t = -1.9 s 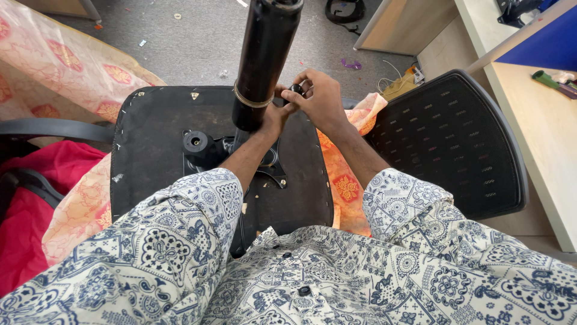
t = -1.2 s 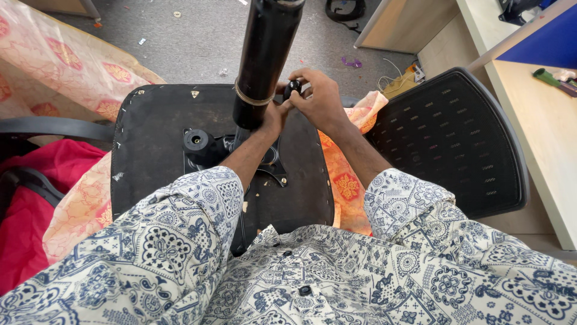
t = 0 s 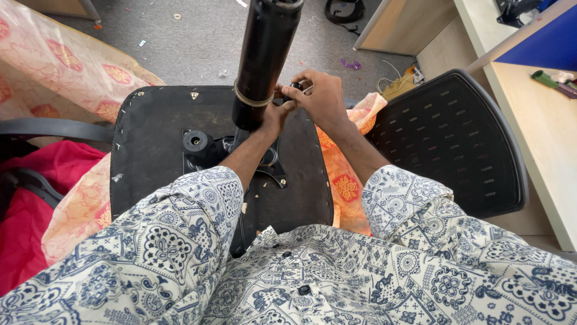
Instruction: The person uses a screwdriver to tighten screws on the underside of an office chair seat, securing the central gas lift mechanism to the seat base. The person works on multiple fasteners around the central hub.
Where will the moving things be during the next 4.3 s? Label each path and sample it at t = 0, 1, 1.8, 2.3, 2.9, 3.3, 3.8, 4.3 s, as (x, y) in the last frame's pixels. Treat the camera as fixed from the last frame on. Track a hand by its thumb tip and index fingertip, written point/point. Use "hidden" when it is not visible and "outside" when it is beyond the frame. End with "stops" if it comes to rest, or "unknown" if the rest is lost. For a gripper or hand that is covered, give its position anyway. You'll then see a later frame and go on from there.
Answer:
black-handled screwdriver: (292, 92) (289, 92) (292, 94) (290, 92) (292, 92) (297, 127) (287, 197) (282, 195)
left hand: (298, 104)/(287, 91) (296, 104)/(288, 87) (298, 104)/(282, 93) (293, 105)/(280, 99) (290, 103)/(283, 93) (280, 151)/(277, 143) (240, 196)/(241, 187) (240, 201)/(230, 203)
right hand: (286, 91)/(294, 81) (280, 92)/(293, 85) (293, 96)/(293, 83) (283, 93)/(291, 81) (282, 88)/(303, 86) (298, 120)/(316, 119) (281, 216)/(295, 214) (267, 194)/(271, 208)

